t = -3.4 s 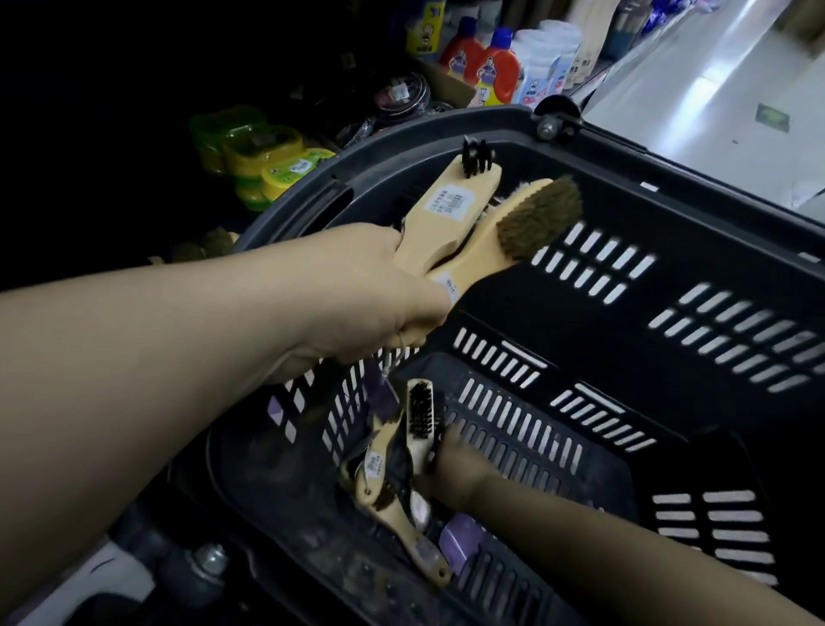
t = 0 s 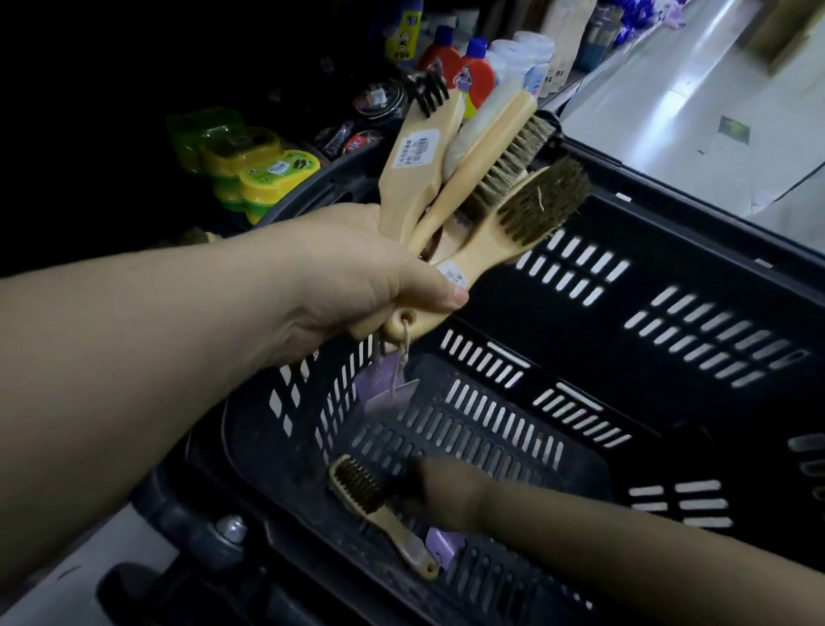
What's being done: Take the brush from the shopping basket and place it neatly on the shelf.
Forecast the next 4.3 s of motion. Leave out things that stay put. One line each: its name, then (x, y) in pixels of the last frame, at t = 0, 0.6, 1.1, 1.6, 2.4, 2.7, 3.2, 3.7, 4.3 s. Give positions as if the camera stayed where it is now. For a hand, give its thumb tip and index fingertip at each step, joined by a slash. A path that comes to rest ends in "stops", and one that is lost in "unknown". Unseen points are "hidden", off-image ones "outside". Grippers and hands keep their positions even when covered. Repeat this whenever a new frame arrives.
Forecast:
wooden brush with black bristle tuft: hidden (370, 96) outside outside outside outside outside outside outside
wooden brush with brown bristles: hidden (490, 113) outside outside outside outside (62, 290) (130, 313) (119, 319)
wooden brush with white and grey bristles: hidden (426, 60) outside outside outside outside outside outside outside
wooden brush with brown bristles: (384, 516) (553, 262) hidden outside (40, 353) outside outside hidden hidden
right hand: (398, 500)/(405, 494) (543, 288)/(504, 277) outside outside (75, 370)/(81, 372) outside (67, 303)/(62, 323) (120, 322)/(157, 325) (102, 289)/(131, 291)

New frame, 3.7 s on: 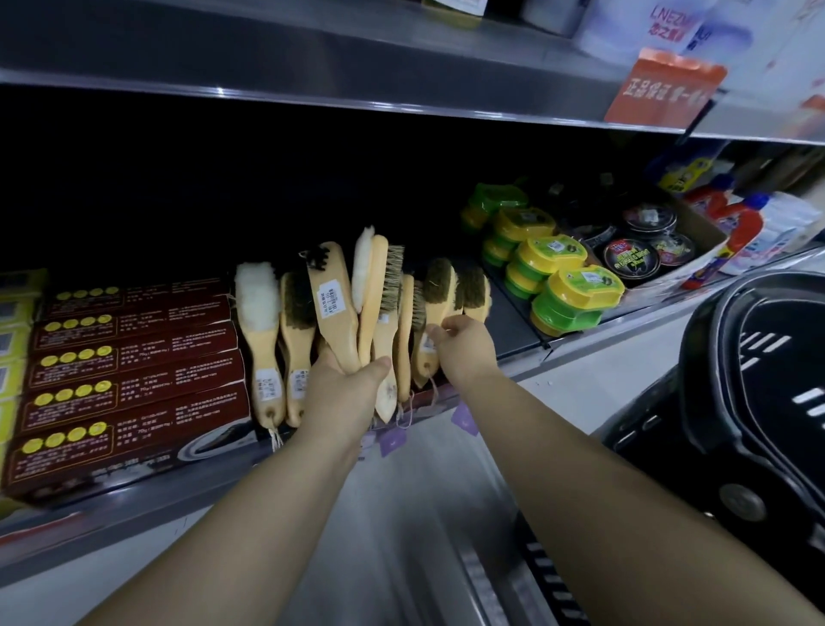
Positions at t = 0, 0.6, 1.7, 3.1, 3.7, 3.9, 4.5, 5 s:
wooden brush with black bristle tuft: (334, 307) (338, 299) (357, 289) (402, 312) (409, 320) (412, 323) (426, 292) (446, 314)
wooden brush with white and grey bristles: (375, 297) (383, 289) (396, 304) hidden hidden hidden hidden hidden
wooden brush with brown bristles: (474, 297) (474, 297) hidden (493, 310) (506, 300) (497, 312) stops
left hand: (385, 353)/(367, 332) (401, 346)/(383, 329) (403, 323)/(395, 317) (411, 337)/(430, 329) (420, 345)/(430, 334) (424, 350)/(433, 337) (431, 329)/(436, 307) (414, 348)/(398, 338)
right hand: (432, 320)/(441, 332) (445, 295)/(446, 302) (469, 316)/(468, 317) (491, 316)/(493, 317) (509, 323)/(506, 312) (499, 323)/(503, 312) (413, 309)/(403, 312) (423, 337)/(435, 330)

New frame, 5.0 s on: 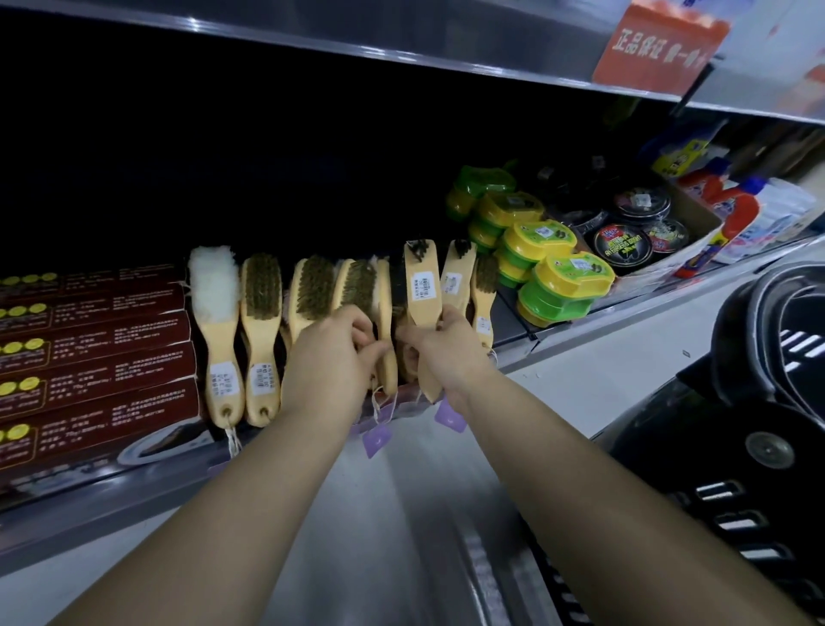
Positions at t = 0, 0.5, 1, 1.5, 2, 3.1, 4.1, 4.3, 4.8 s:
wooden brush with black bristle tuft: (424, 303) (414, 293) (408, 282) (379, 279) (433, 264) (488, 293) (482, 280) stops
left hand: (388, 339)/(371, 328) (327, 330)/(327, 285) (355, 336)/(363, 266) (349, 333)/(321, 276) (387, 351)/(394, 332) (411, 353)/(415, 317) (400, 354)/(410, 319) (315, 323)/(327, 289) (67, 474)/(46, 327)
right hand: (399, 327)/(413, 320) (366, 333)/(388, 328) (377, 318)/(391, 321) (360, 323)/(378, 306) (410, 287)/(419, 280) (483, 299)/(490, 288) (476, 300)/(500, 284) (424, 287)/(431, 262) (106, 411)/(154, 318)

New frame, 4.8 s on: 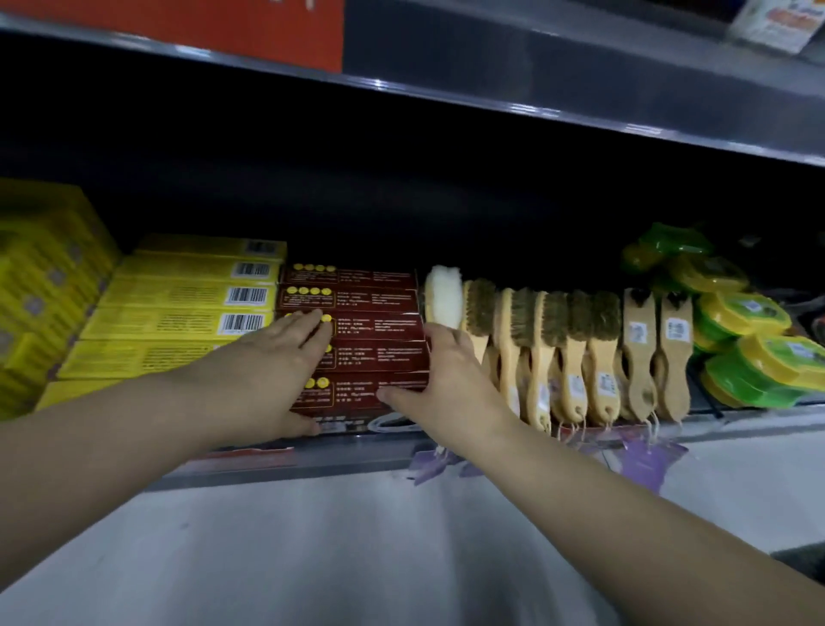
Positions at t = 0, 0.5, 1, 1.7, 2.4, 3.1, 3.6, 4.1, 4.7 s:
left hand: (332, 424)/(336, 308) (312, 411)/(310, 304) (208, 416)/(191, 311) outside outside outside outside outside outside
right hand: (373, 383)/(408, 317) (355, 364)/(373, 306) (216, 266)/(232, 217) (34, 295)/(44, 265) outside outside outside outside outside

